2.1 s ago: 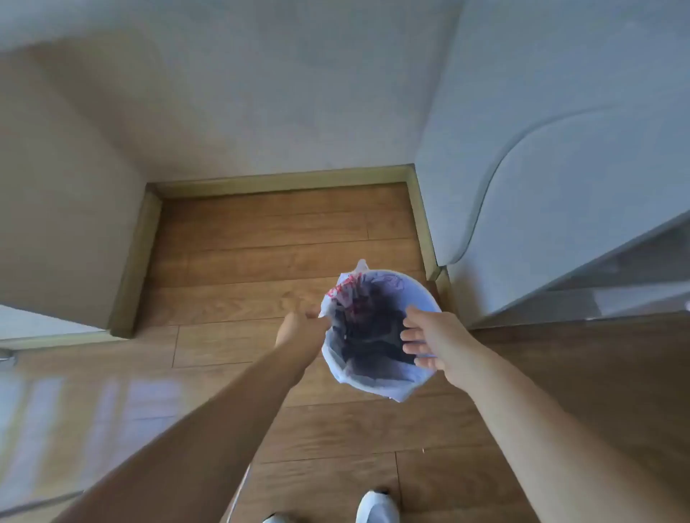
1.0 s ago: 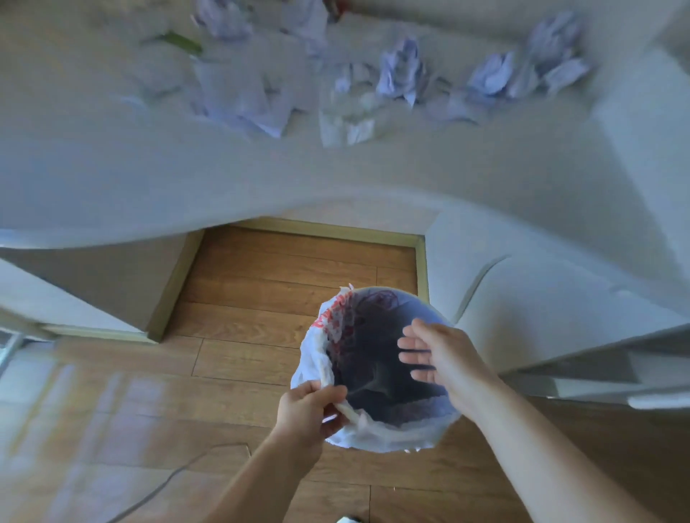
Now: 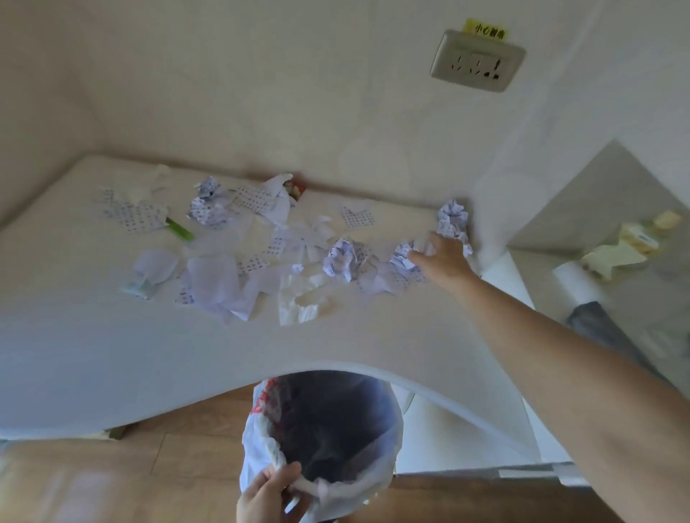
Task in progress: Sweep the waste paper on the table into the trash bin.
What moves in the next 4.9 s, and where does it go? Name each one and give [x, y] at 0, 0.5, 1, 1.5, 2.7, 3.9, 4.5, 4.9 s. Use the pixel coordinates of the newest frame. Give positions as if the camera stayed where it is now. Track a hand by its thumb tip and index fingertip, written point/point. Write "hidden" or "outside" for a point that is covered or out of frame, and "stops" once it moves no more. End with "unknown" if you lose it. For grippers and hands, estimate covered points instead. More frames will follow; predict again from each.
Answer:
trash bin with white bag liner: [326, 440] [339, 405] [340, 399] [335, 401] [338, 434] [293, 437] [295, 424] [262, 440]
crumpled printed paper ball: [453, 219] [453, 219] [448, 208] [441, 229] [404, 309] hidden hidden hidden
crumpled printed paper ball: [405, 257] [405, 257] [405, 257] [406, 273] [352, 366] hidden hidden hidden
crumpled printed paper ball: [344, 260] [344, 260] [344, 260] [344, 260] [344, 260] [344, 260] [321, 305] [284, 406]
torn white tissue: [302, 299] [302, 299] [302, 299] [302, 299] [302, 299] [302, 299] [277, 315] [242, 361]
left hand: [301, 474]/[295, 475] [326, 410]/[313, 411] [326, 394]/[317, 394] [317, 395]/[310, 394] [311, 454]/[299, 454] [258, 470]/[242, 478] [265, 446]/[246, 457] [249, 455]/[232, 461]
right hand: [406, 254]/[422, 256] [420, 213]/[441, 197] [410, 225]/[430, 214] [401, 245]/[413, 241] [353, 351]/[373, 323] [350, 270]/[363, 241] [310, 328]/[310, 292] [278, 439]/[254, 380]

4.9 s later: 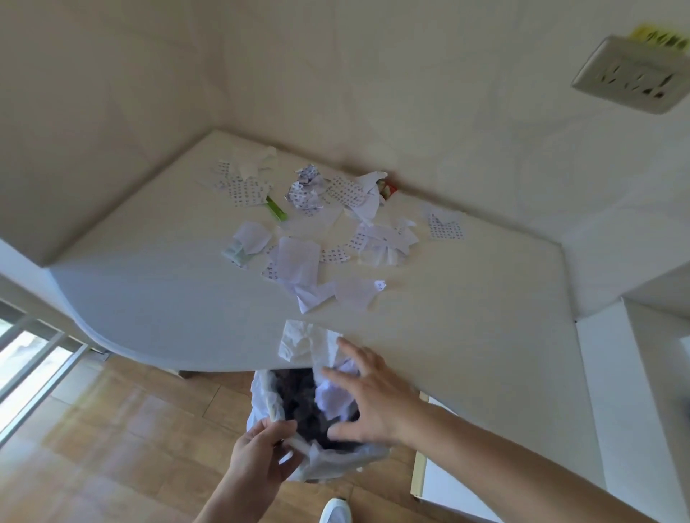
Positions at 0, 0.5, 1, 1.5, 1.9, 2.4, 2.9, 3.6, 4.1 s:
trash bin with white bag liner: [313, 423] [321, 411] [323, 403] [315, 406] [286, 405] [245, 423] [241, 425] [219, 407] [221, 413]
torn white tissue: [308, 343] [307, 345] [307, 345] [307, 345] [300, 369] hidden hidden hidden hidden
bunch of torn paper scraps: [383, 242] [383, 242] [364, 242] [341, 245] [319, 262] [269, 323] [234, 361] [233, 383] [231, 405]
left hand: [299, 433]/[283, 433] [284, 429]/[274, 421] [287, 414]/[278, 403] [285, 410]/[274, 408] [254, 418]/[235, 423] [225, 434]/[207, 438] [214, 437]/[190, 446] [204, 439]/[185, 449] [211, 442]/[194, 449]
right hand: [330, 429]/[317, 364] [405, 240]/[429, 217] [373, 251]/[388, 231] [321, 298]/[341, 255] [300, 358]/[319, 289] [273, 425]/[280, 359] [278, 394]/[287, 362] [269, 389]/[248, 372] [271, 411]/[240, 397]

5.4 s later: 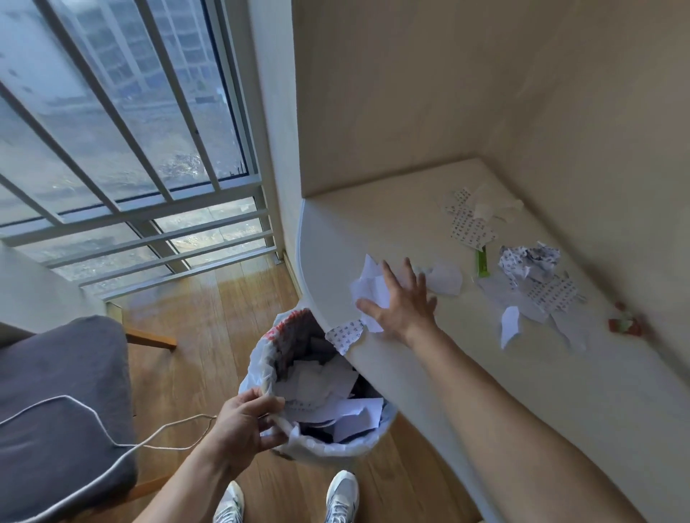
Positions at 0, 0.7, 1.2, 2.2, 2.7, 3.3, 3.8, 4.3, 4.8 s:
trash bin with white bag liner: [318, 386] [294, 380] [311, 380] [300, 377] [315, 372] [314, 381] [311, 375] [312, 375] [306, 386]
crumpled printed paper ball: [529, 263] [529, 263] [529, 263] [499, 255] [410, 284] [309, 374] hidden hidden hidden
white paper sheets: [372, 291] [295, 387] hidden hidden hidden hidden hidden hidden hidden
torn printed paper piece: [471, 230] [471, 230] [471, 230] [471, 230] [409, 243] [286, 309] stops
printed and white paper scraps: [554, 294] [554, 294] [554, 294] [554, 294] [554, 294] [554, 294] [545, 284] [435, 275] [332, 279]
left hand: [287, 411]/[274, 402] [276, 406]/[266, 398] [275, 403]/[271, 385] [283, 385]/[289, 364] [287, 378]/[289, 367] [285, 382]/[291, 367] [283, 382]/[290, 367] [284, 383]/[290, 369] [278, 382]/[282, 369]
right hand: [358, 301]/[384, 262] [290, 397]/[293, 358] [341, 314]/[339, 279] [480, 259]/[497, 239] [391, 304]/[397, 273] [319, 366]/[315, 310] [484, 317]/[505, 293] [395, 311]/[410, 289] [300, 322]/[314, 288]

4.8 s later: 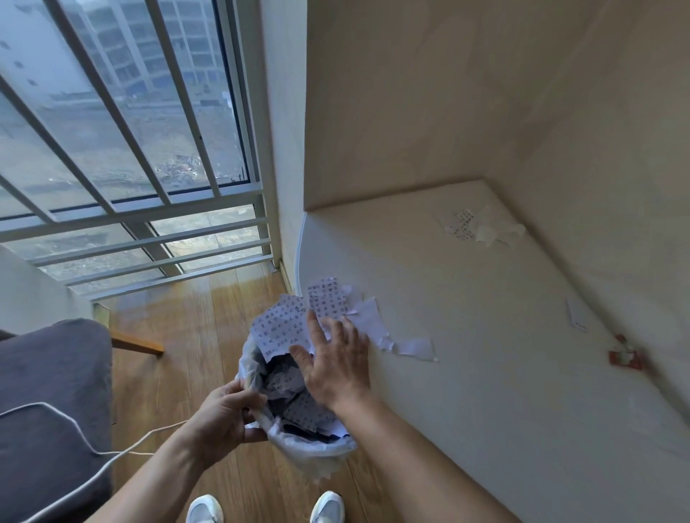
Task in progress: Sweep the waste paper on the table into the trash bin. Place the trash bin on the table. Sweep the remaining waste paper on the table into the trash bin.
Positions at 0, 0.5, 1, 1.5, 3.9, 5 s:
trash bin with white bag liner: [296, 404] [288, 375] [284, 381] [224, 379] [424, 242] [424, 242]
printed and white paper scraps: [331, 300] [283, 352] [283, 352] [283, 352] hidden hidden
red and white wrapper: [625, 357] [625, 357] [625, 357] hidden [607, 349] [652, 487]
thin tissue and paper scraps: [485, 229] [485, 229] [485, 229] [485, 229] [479, 221] [616, 431]
left hand: [268, 405]/[273, 391] [249, 407]/[251, 382] [237, 411]/[243, 388] [135, 426]/[142, 395] [496, 231]/[483, 213] [650, 465]/[644, 445]
right hand: [296, 344]/[312, 307] [262, 417]/[272, 385] [301, 363]/[323, 330] [263, 350]/[268, 322] [590, 376]/[595, 346] [666, 474]/[679, 451]

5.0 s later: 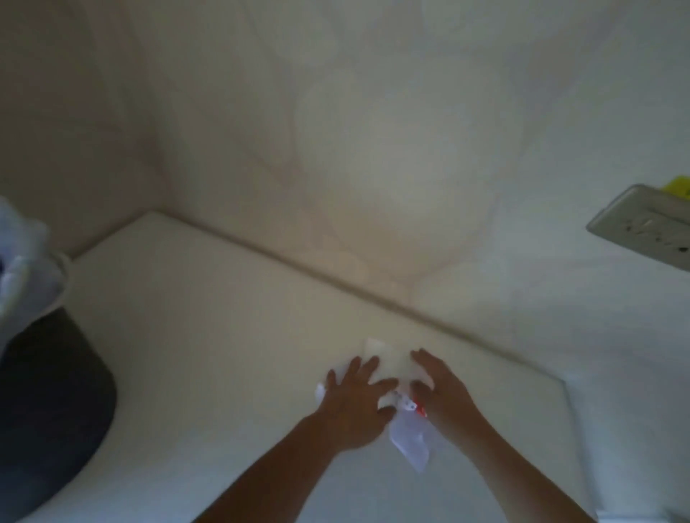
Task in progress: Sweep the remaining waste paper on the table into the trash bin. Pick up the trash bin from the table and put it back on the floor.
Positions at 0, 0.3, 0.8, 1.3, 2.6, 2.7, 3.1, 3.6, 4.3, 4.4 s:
trash bin with white bag liner: [43, 372] [43, 372] [43, 372] [43, 372] [1, 362] [19, 373] outside outside outside outside
red and white wrapper: [414, 407] [403, 389] hidden hidden [408, 450] [408, 450] [408, 450] [408, 450] [425, 429] [427, 426]
thin tissue and paper scraps: [377, 377] [381, 398] [355, 405] [359, 438] [374, 430] [374, 430] [374, 430] [374, 430] [348, 428] [349, 428]
left hand: [397, 404]/[395, 374] [362, 422]/[364, 374] [276, 432]/[284, 388] [87, 504]/[120, 397] outside outside unknown
right hand: [416, 386]/[415, 356] [400, 402]/[396, 397] [344, 411]/[348, 367] [350, 431]/[366, 366] outside outside outside outside [342, 462]/[358, 404] [341, 444]/[358, 390]

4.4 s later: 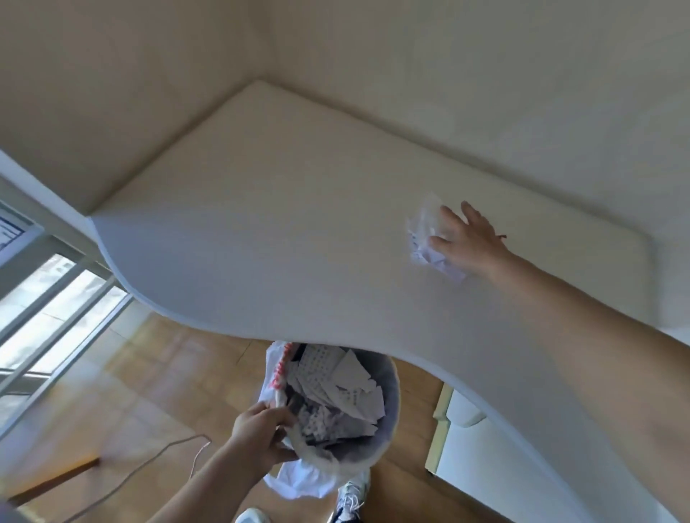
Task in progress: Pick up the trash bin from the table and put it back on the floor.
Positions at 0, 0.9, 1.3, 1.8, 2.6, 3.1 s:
trash bin with white bag liner: [332, 413] [350, 404] [339, 405] [338, 417] [359, 462] [388, 450]
red and white wrapper: [500, 237] [423, 322] hidden hidden [382, 488] [382, 488]
thin tissue and paper scraps: [431, 239] [367, 310] [323, 403] [321, 407] [362, 460] [362, 460]
left hand: [294, 434]/[286, 420] [330, 432]/[321, 416] [303, 454]/[297, 435] [285, 475]/[290, 450] [317, 459]/[320, 445] [365, 439]/[362, 429]
right hand: [426, 241]/[440, 212] [372, 338]/[367, 312] [332, 436]/[323, 400] [345, 433]/[342, 411] [408, 516]/[406, 514] [421, 498]/[423, 497]

